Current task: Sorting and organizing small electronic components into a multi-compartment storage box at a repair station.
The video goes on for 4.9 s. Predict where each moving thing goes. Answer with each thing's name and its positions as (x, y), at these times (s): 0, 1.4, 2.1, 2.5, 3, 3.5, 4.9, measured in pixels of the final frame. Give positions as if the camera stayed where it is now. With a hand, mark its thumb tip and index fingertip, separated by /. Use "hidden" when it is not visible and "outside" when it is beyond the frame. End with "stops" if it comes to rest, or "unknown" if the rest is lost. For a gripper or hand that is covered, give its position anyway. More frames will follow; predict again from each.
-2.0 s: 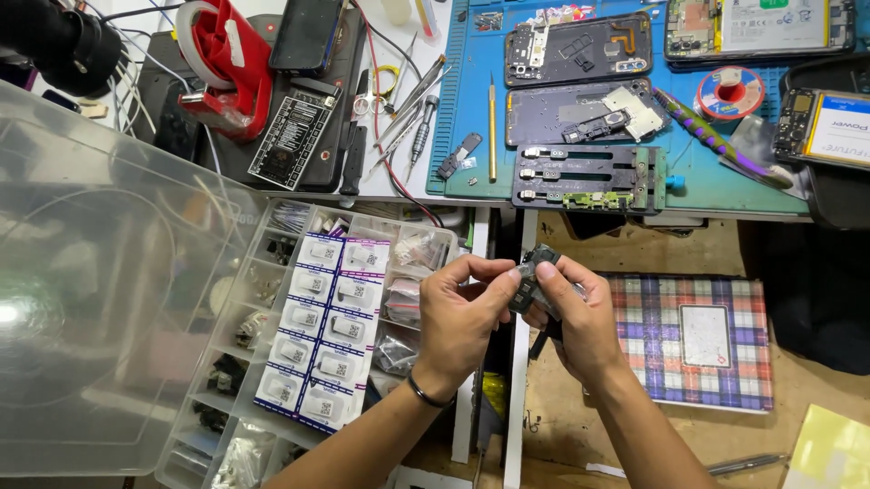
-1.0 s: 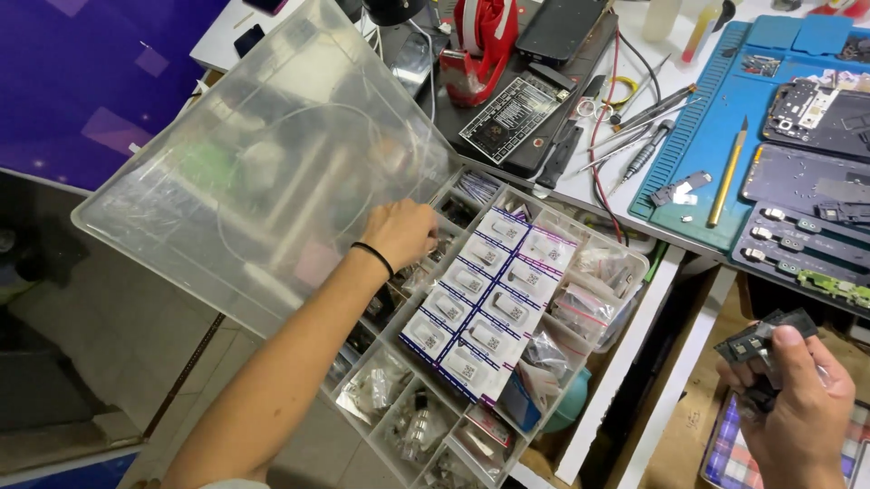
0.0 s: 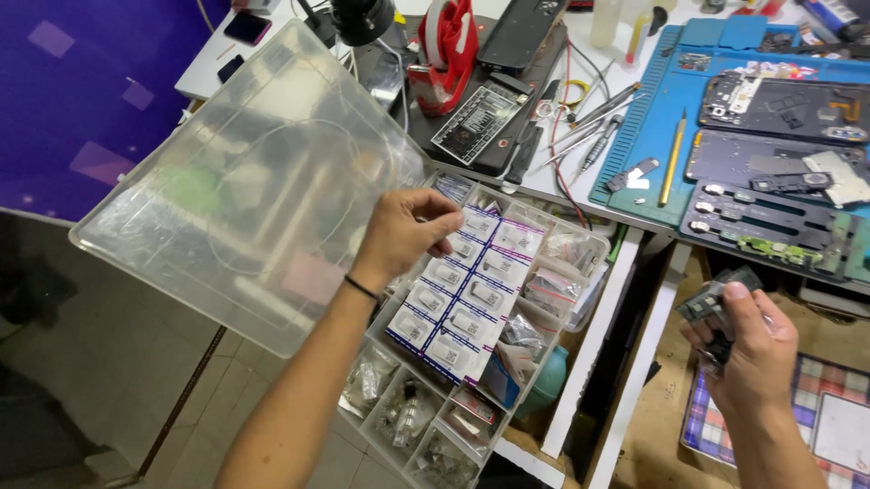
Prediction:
bunch of black component tape strips: (716, 310) (721, 305) (702, 310) (711, 306) (732, 301) (757, 305) (773, 313)
small silvery packaged component: (464, 217) (732, 307) (699, 288) (715, 285) (742, 280) hidden hidden
left hand: (464, 221)/(463, 217) (719, 325)/(720, 310) (692, 293)/(696, 279) (707, 292)/(709, 279) (736, 288)/(737, 275) (763, 295)/(770, 279) (421, 234)/(418, 237)
right hand: (727, 286)/(724, 312) (725, 291)/(708, 309) (708, 294)/(695, 306) (720, 290)/(704, 301) (737, 285)/(717, 290) (765, 287)/(749, 291) (800, 283)/(787, 303)

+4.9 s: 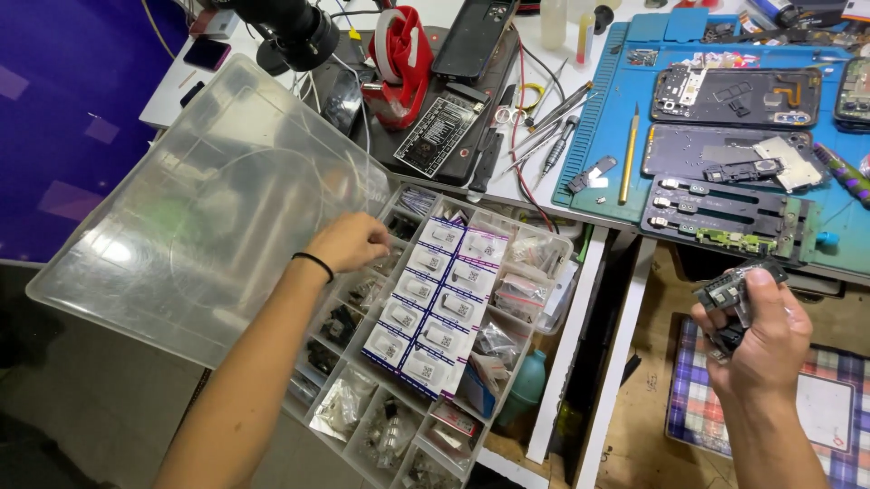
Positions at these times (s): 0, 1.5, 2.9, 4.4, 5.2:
bunch of black component tape strips: (731, 302) (699, 306) (710, 310) (703, 315) (685, 324)
small connector in clear tape packaging: hidden (697, 274) (691, 288) (685, 288) (600, 205)
left hand: (390, 250)/(388, 253) (697, 269)/(687, 283) (684, 284)/(678, 300) (676, 285)/(672, 294) (592, 206)/(591, 212)
right hand: (753, 271)/(744, 291) (705, 285)/(690, 300) (713, 295)/(698, 318) (707, 300)/(692, 320) (694, 308)/(684, 317)

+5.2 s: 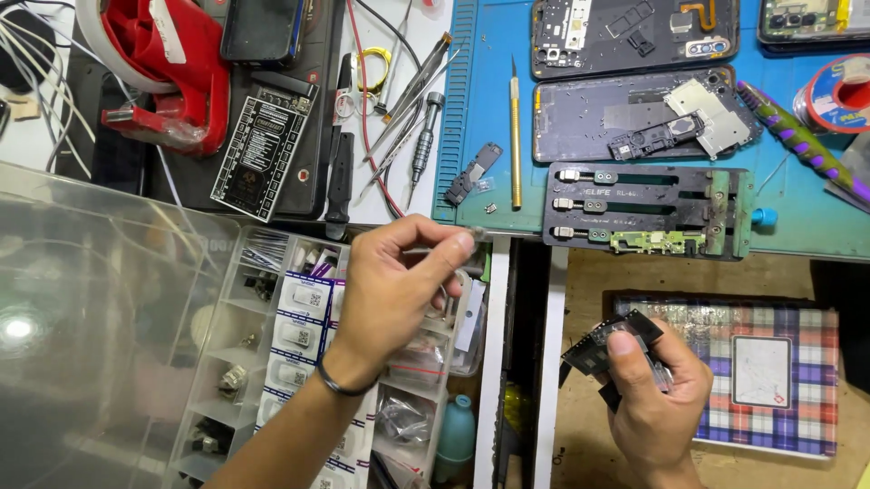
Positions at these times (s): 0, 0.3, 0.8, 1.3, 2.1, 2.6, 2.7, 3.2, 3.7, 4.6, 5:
bunch of black component tape strips: (610, 353) (611, 352) (607, 353) (606, 354) (607, 354) (607, 353) (607, 354) (578, 352) (581, 354) (589, 357) (594, 357)
small connector in clear tape packaging: (478, 236) (462, 219) (466, 217) (451, 210) (465, 219) (466, 219) (463, 220) (560, 335) (570, 359) (466, 215) (466, 216)
left hand: (468, 241)/(469, 248) (458, 217)/(459, 231) (457, 223)/(462, 233) (444, 215)/(447, 223) (453, 218)/(449, 235) (453, 216)/(450, 235) (457, 224)/(453, 234) (535, 349)/(523, 370) (557, 366)/(562, 360) (460, 217)/(447, 203) (457, 216)/(447, 206)
right hand: (618, 334)/(609, 339) (618, 336)/(609, 346) (615, 336)/(606, 344) (614, 336)/(604, 349) (616, 337)/(605, 346) (617, 337)/(607, 344) (617, 337)/(606, 345) (573, 340)/(560, 351) (579, 334)/(567, 347) (591, 337)/(576, 342) (600, 336)/(585, 345)

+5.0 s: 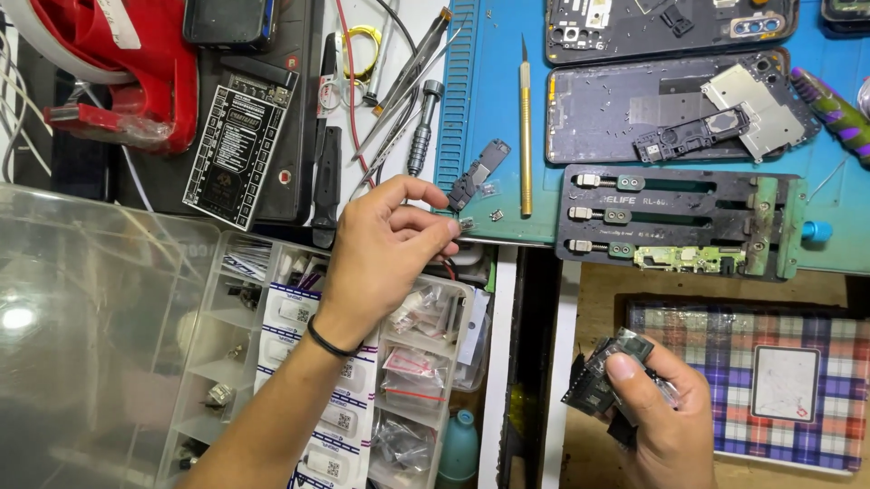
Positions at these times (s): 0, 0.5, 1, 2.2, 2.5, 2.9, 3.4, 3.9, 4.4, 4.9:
bunch of black component tape strips: (608, 378) (608, 380) (606, 383) (606, 380) (607, 379) (606, 379) (606, 378) (595, 375) (611, 381) (649, 394)
small connector in clear tape packaging: (466, 224) (469, 223) (475, 229) (530, 286) (532, 288) (511, 276) (464, 224) hidden hidden hidden
left hand: (457, 225)/(445, 213) (461, 227)/(446, 217) (466, 230)/(457, 228) (513, 289)/(478, 293) (514, 293)/(478, 295) (491, 276)/(464, 282) (451, 228)/(436, 236) (497, 292)/(499, 253) (599, 407)/(620, 415) (634, 405)/(653, 420)
right hand: (615, 355)/(597, 362) (615, 356)/(604, 363) (614, 359)/(600, 364) (615, 356)/(597, 359) (613, 357)/(595, 360) (613, 356)/(596, 357) (616, 357)/(599, 365) (594, 349)/(581, 372) (601, 354)/(586, 370) (654, 364)/(619, 383)

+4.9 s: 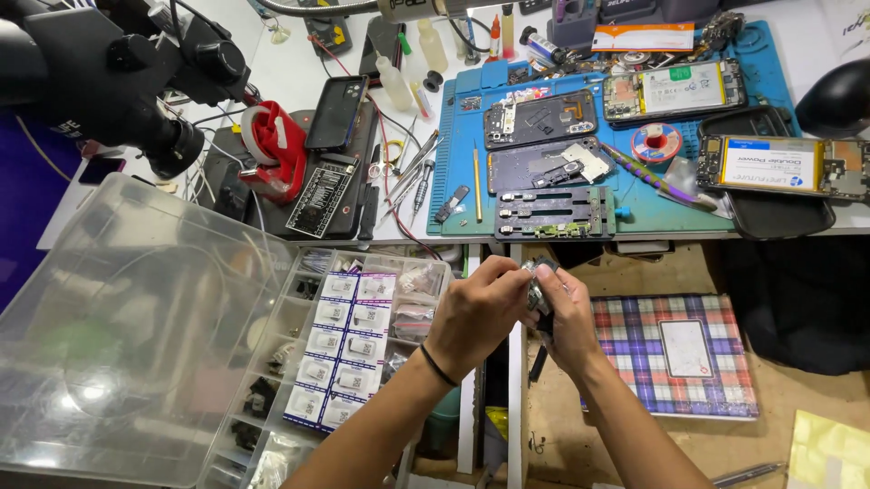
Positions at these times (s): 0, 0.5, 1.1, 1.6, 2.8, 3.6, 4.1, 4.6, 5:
bunch of black component tape strips: (540, 289) (552, 280) (565, 290) (583, 292) (623, 255) (780, 304) (647, 354) (592, 401) (578, 408)
plaid notebook: (663, 356) (663, 356) (663, 356) (663, 356) (663, 356) (654, 344) (659, 310) stops
left hand: (523, 281)/(529, 281) (522, 281)/(535, 283) (426, 275)/(435, 266) (287, 312)/(290, 326) (305, 316)/(311, 314) (626, 407)/(686, 375) (561, 379)/(552, 375) outside/(434, 472) outside/(427, 474)
right hand: (537, 268)/(525, 287) (546, 263)/(542, 280) (567, 261)/(565, 275) (584, 257)/(572, 269) (632, 230)/(615, 242) (793, 275)/(765, 290) (631, 352)/(636, 361) (580, 407)/(588, 391) (592, 433)/(580, 392)

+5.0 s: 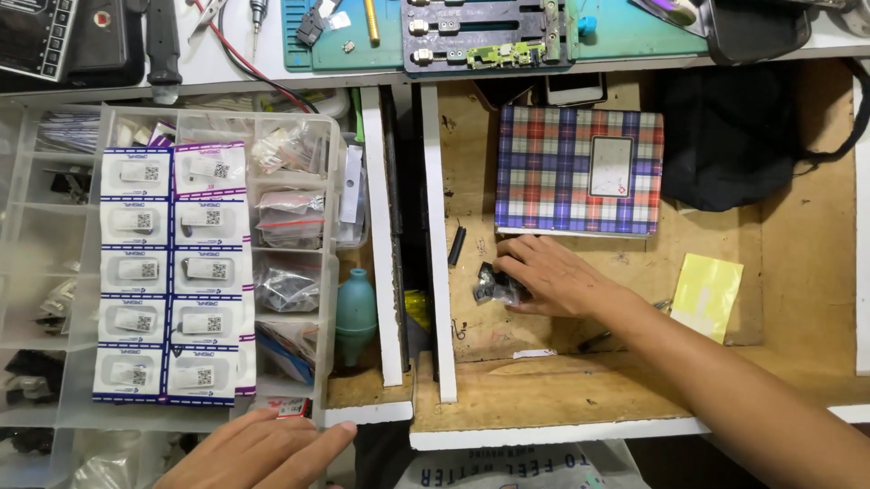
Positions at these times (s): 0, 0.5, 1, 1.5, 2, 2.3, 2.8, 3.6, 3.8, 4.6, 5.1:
bunch of black component tape strips: (498, 285) (514, 277) stops
left hand: (330, 487)/(350, 423) (361, 480)/(369, 422) (364, 476)/(374, 419) (188, 452)/(199, 391) outside (53, 233)/(58, 250) (67, 262)/(103, 247) (106, 259)/(116, 252) (108, 260)/(108, 257) (98, 245)/(117, 242) (51, 238)/(59, 232)
right hand: (513, 308)/(499, 269) (552, 257)/(527, 247) (542, 258)/(532, 251) (552, 234)/(572, 238) (564, 205)/(549, 187) (550, 221)/(551, 139) (510, 207)/(496, 171) (520, 204)/(501, 194) (521, 203)/(504, 193) (566, 171)/(548, 162) (574, 165)/(555, 157)

